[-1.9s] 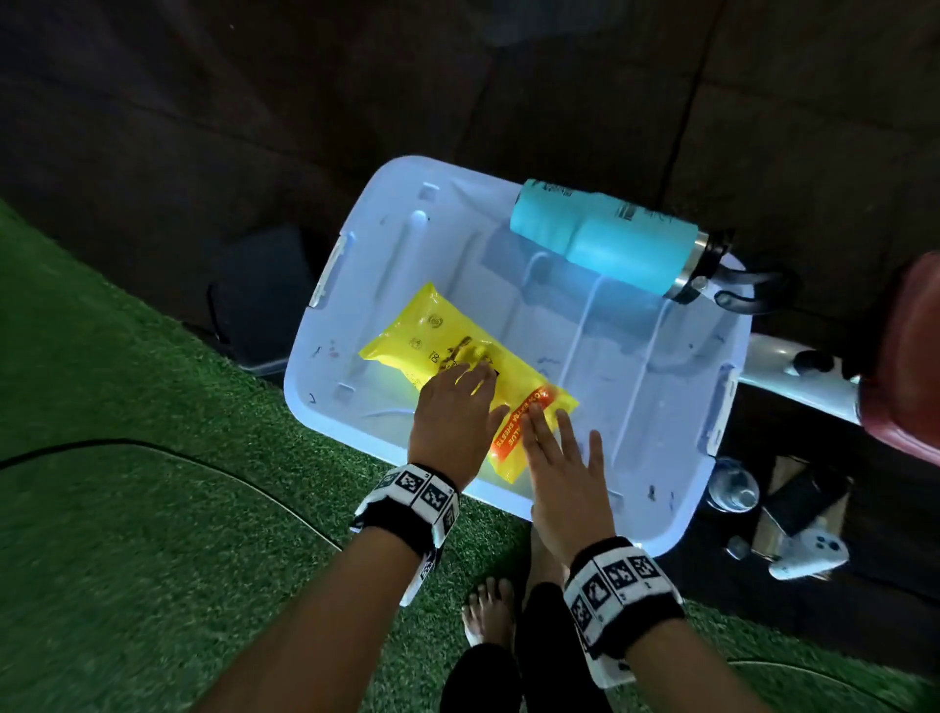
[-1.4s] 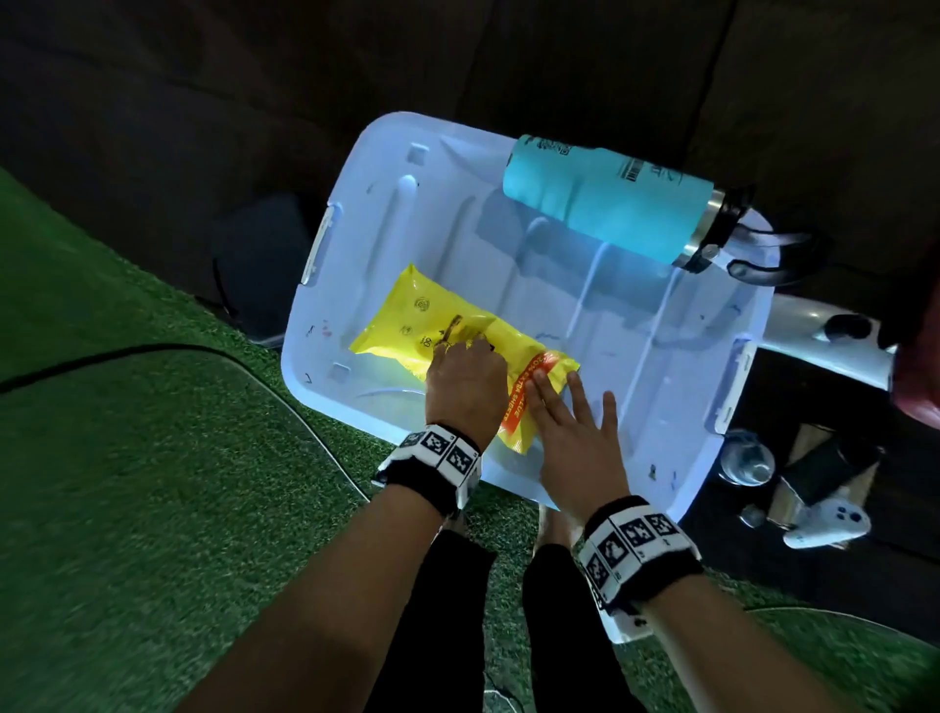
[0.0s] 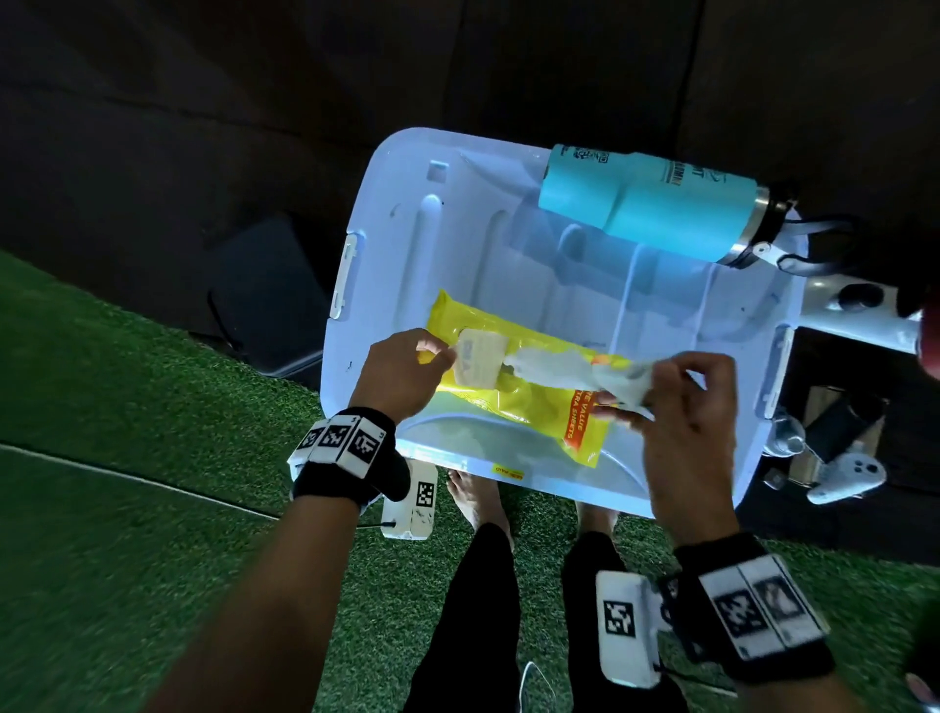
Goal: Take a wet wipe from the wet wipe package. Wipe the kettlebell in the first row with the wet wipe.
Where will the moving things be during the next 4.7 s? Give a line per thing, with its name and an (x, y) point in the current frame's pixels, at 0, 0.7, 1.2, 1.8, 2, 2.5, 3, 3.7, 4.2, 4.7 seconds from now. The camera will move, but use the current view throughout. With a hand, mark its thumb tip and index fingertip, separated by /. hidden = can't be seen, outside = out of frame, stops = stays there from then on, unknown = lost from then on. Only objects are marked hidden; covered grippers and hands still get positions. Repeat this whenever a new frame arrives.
yellow wet wipe package: (521, 378) (514, 377) (552, 391) hidden hidden hidden hidden hidden hidden hidden
white wet wipe: (580, 373) (627, 397) (890, 547) outside outside outside outside outside outside outside
left hand: (450, 346)/(445, 351) (571, 437)/(543, 377) (657, 505)/(656, 459) outside outside (932, 696)/outside outside outside outside outside
right hand: (667, 364)/(671, 371) (630, 407)/(627, 395) (895, 548)/(888, 554) outside outside outside outside outside outside outside

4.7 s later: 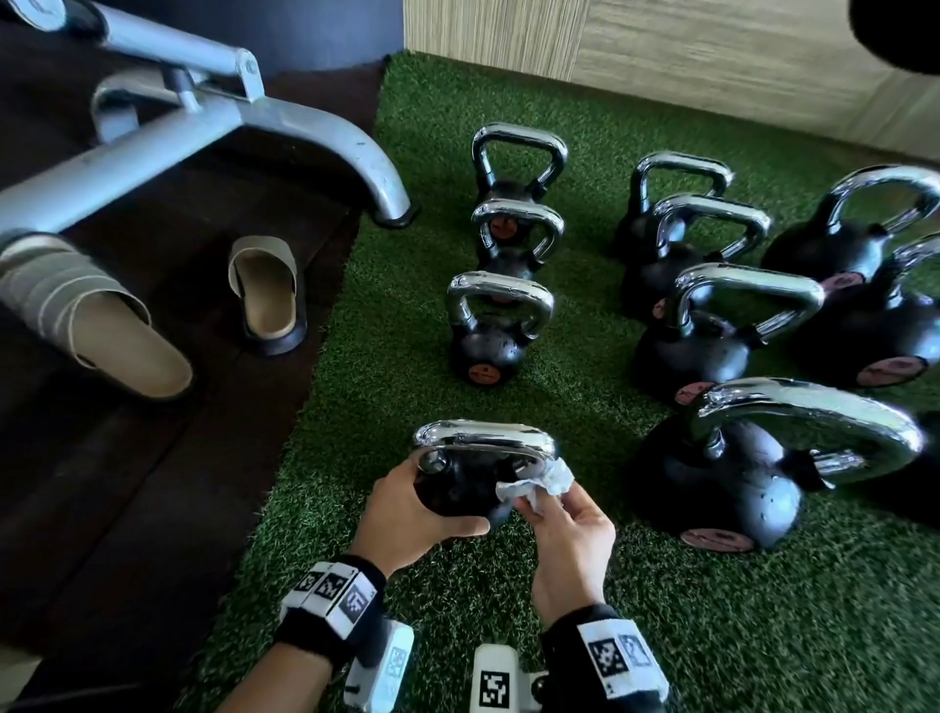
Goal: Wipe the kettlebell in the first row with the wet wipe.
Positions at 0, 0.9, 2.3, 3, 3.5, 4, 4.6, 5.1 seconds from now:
white wet wipe: (538, 482) (439, 499) (422, 459) (461, 409) (476, 394) (503, 483) (481, 520) (431, 440)
small black kettlebell with chrome handle: (476, 472) (484, 475) (483, 469) (482, 465) (482, 463) (484, 447) (476, 464) (458, 477)
left hand: (490, 529)/(456, 474) (432, 498)/(434, 454) (413, 467)/(409, 436) (452, 411)/(456, 391) (471, 399)/(463, 378) (493, 501)/(483, 462) (465, 527)/(471, 495) (422, 441)/(414, 395)
right hand: (535, 483)/(533, 467) (492, 530)/(526, 495) (480, 475)/(505, 461) (467, 465)/(479, 440) (466, 463)/(479, 443) (505, 453)/(477, 445) (471, 468)/(481, 453) (443, 463)/(443, 410)

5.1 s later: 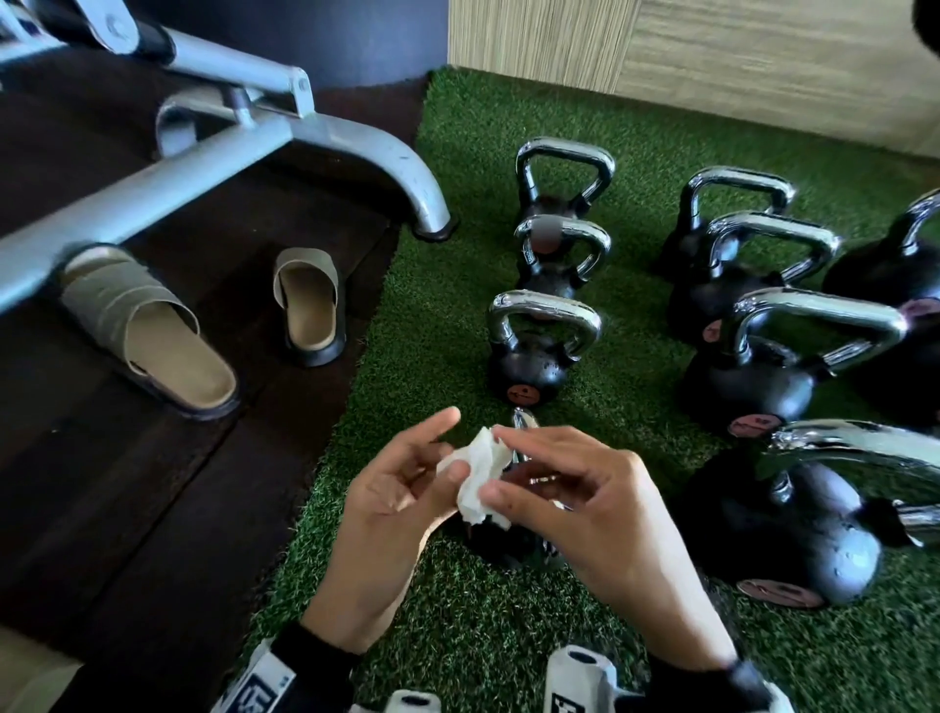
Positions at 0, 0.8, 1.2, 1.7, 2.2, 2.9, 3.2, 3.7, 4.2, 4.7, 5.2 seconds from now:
white wet wipe: (479, 475) (556, 452) (548, 433) (545, 413) (511, 408) (491, 477) (504, 488) (525, 482) (530, 477) (553, 442) (556, 437)
small black kettlebell with chrome handle: (508, 517) (525, 491) (516, 484) (516, 474) (499, 457) (485, 458) (501, 474) (505, 479) (507, 486) (511, 489) (512, 492)
left hand: (471, 476)/(460, 423) (545, 546)/(511, 448) (533, 552)/(523, 458) (536, 544)/(527, 460) (525, 508)/(529, 492) (510, 511)/(526, 482) (509, 545)/(516, 512) (516, 552)/(530, 493) (516, 561)/(540, 496) (517, 563)/(531, 468) (519, 567)/(532, 463)
right hand: (493, 502)/(492, 442) (549, 450)/(550, 433) (543, 437)/(545, 417) (548, 419)/(545, 389) (523, 440)/(517, 397) (509, 475)/(481, 451) (506, 485)/(483, 481) (528, 482)/(520, 462) (529, 485)/(524, 465) (544, 446)/(572, 432) (544, 460)/(562, 446)

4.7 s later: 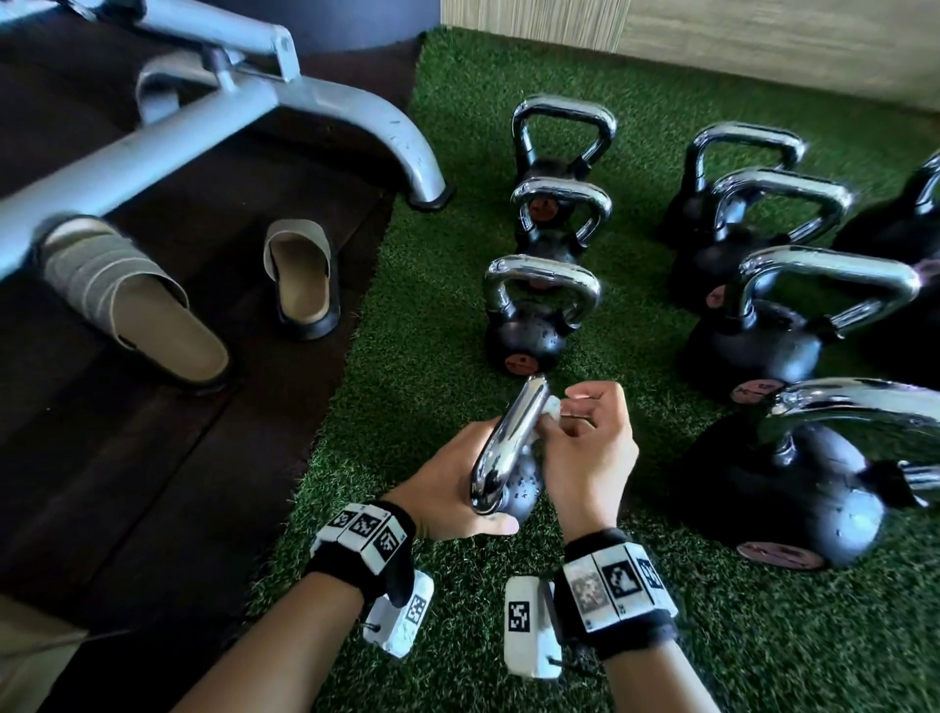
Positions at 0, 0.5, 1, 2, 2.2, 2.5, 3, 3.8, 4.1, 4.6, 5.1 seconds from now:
white wet wipe: (551, 409) (554, 403) (557, 397) (610, 441) (630, 360) (635, 265) (575, 251) (573, 281) (594, 307) (607, 310) (551, 241)
small black kettlebell with chrome handle: (510, 457) (511, 460) (499, 468) (514, 477) (514, 477) (514, 477) (514, 477) hidden hidden hidden hidden
small black kettlebell with chrome handle: (535, 315) (535, 315) (535, 315) (535, 315) (535, 315) (527, 305) (528, 307) (527, 317) (530, 317) (529, 323) (538, 265)
left hand: (515, 529)/(529, 435) (518, 534)/(529, 430) (520, 522)/(486, 436) (416, 417)/(457, 419) (458, 365)/(466, 332) (507, 343)/(500, 298) (527, 364)/(514, 318) (533, 362)/(517, 323) (537, 358)/(518, 323) (495, 360)/(512, 317) (537, 218)/(558, 227)
right hand: (541, 413)/(570, 398) (543, 428)/(560, 413) (561, 400)/(523, 383) (602, 446)/(580, 409) (628, 361)/(614, 336) (634, 268)/(616, 251) (592, 254)/(566, 234) (594, 289)/(580, 263) (609, 308)/(589, 289) (605, 311)/(599, 301) (552, 247)/(563, 226)

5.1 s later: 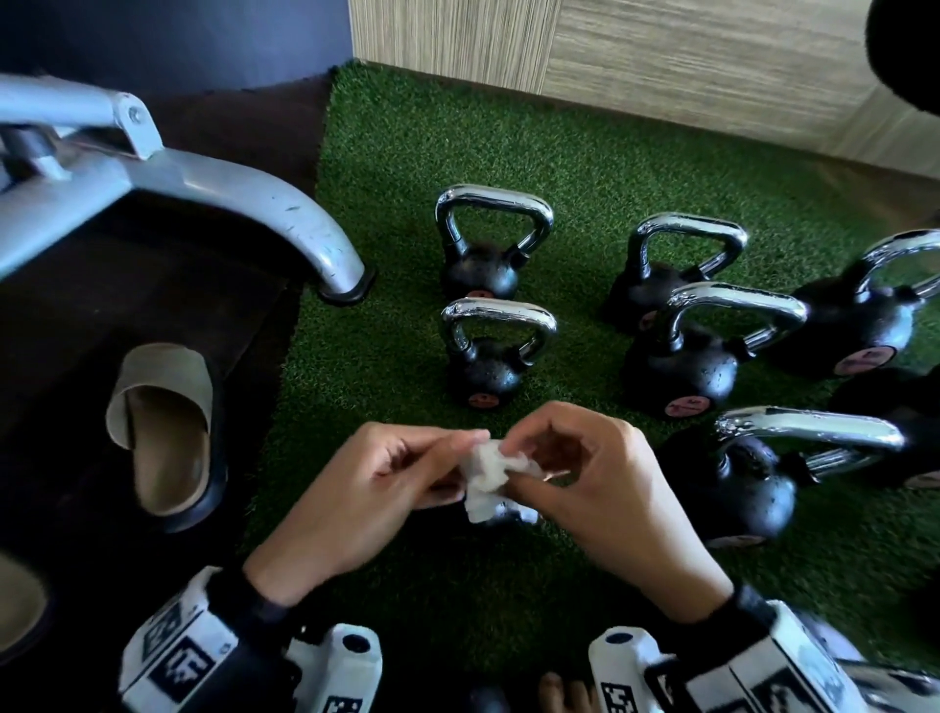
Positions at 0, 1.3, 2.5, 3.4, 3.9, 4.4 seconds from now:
white wet wipe: (492, 478) (413, 454) (459, 430) (469, 499) (464, 537) (444, 471)
small black kettlebell with chrome handle: (477, 522) (482, 491) (477, 473) stops
left hand: (471, 450)/(500, 443) (405, 469)/(409, 439) (453, 430)/(454, 412) (469, 497)/(474, 479) (468, 541)/(472, 531) (429, 476)/(431, 463)
right hand: (495, 484)/(508, 462) (494, 498)/(511, 484) (477, 490)/(487, 449) (480, 494)/(486, 458) (486, 495)/(486, 458) (485, 456)/(481, 422)

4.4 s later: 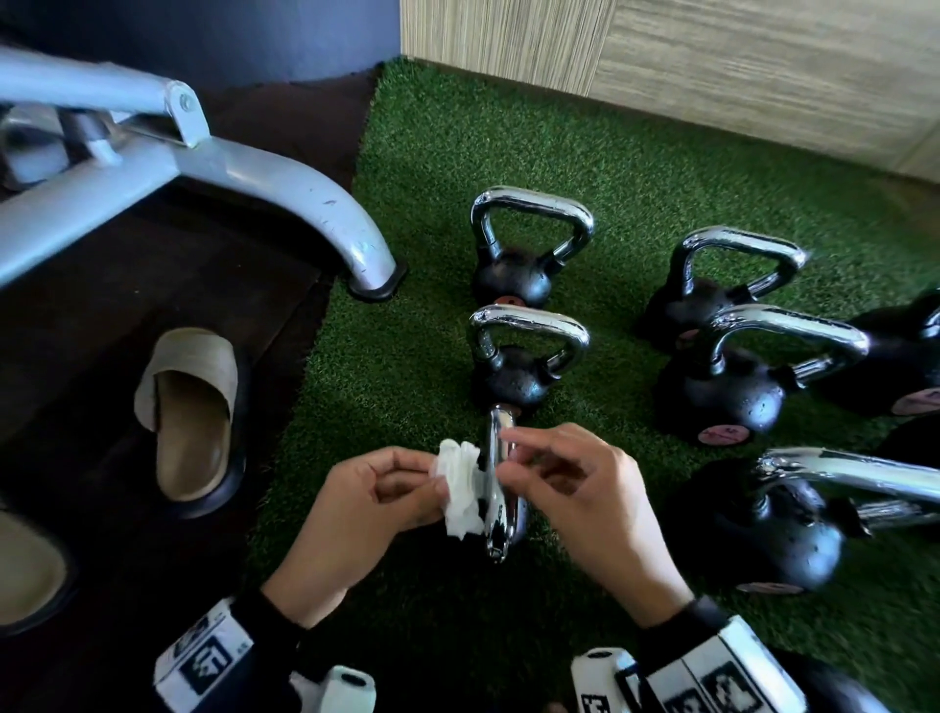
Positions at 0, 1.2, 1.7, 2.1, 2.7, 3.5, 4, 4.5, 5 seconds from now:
white wet wipe: (460, 487) (518, 425) (511, 403) (493, 437) (471, 488) (477, 515) (484, 484) (504, 443) (481, 424)
small black kettlebell with chrome handle: (498, 492) (488, 476) (486, 467) (480, 465) (471, 452) (472, 470) (469, 473) (476, 481) (476, 484)
left hand: (444, 491)/(447, 477) (491, 535)/(505, 441) (490, 529)/(498, 453) (487, 518)/(502, 463) (484, 520)/(487, 496) (482, 531)/(484, 511) (483, 543)/(494, 497) (478, 544)/(498, 445) (474, 550)/(501, 463)
right hand: (504, 475)/(503, 439) (513, 421)/(520, 410) (517, 415)/(519, 392) (494, 446)/(493, 422) (467, 503)/(472, 482) (476, 502)/(461, 509) (471, 491)/(456, 467) (494, 450)/(503, 439) (496, 448)/(505, 446)

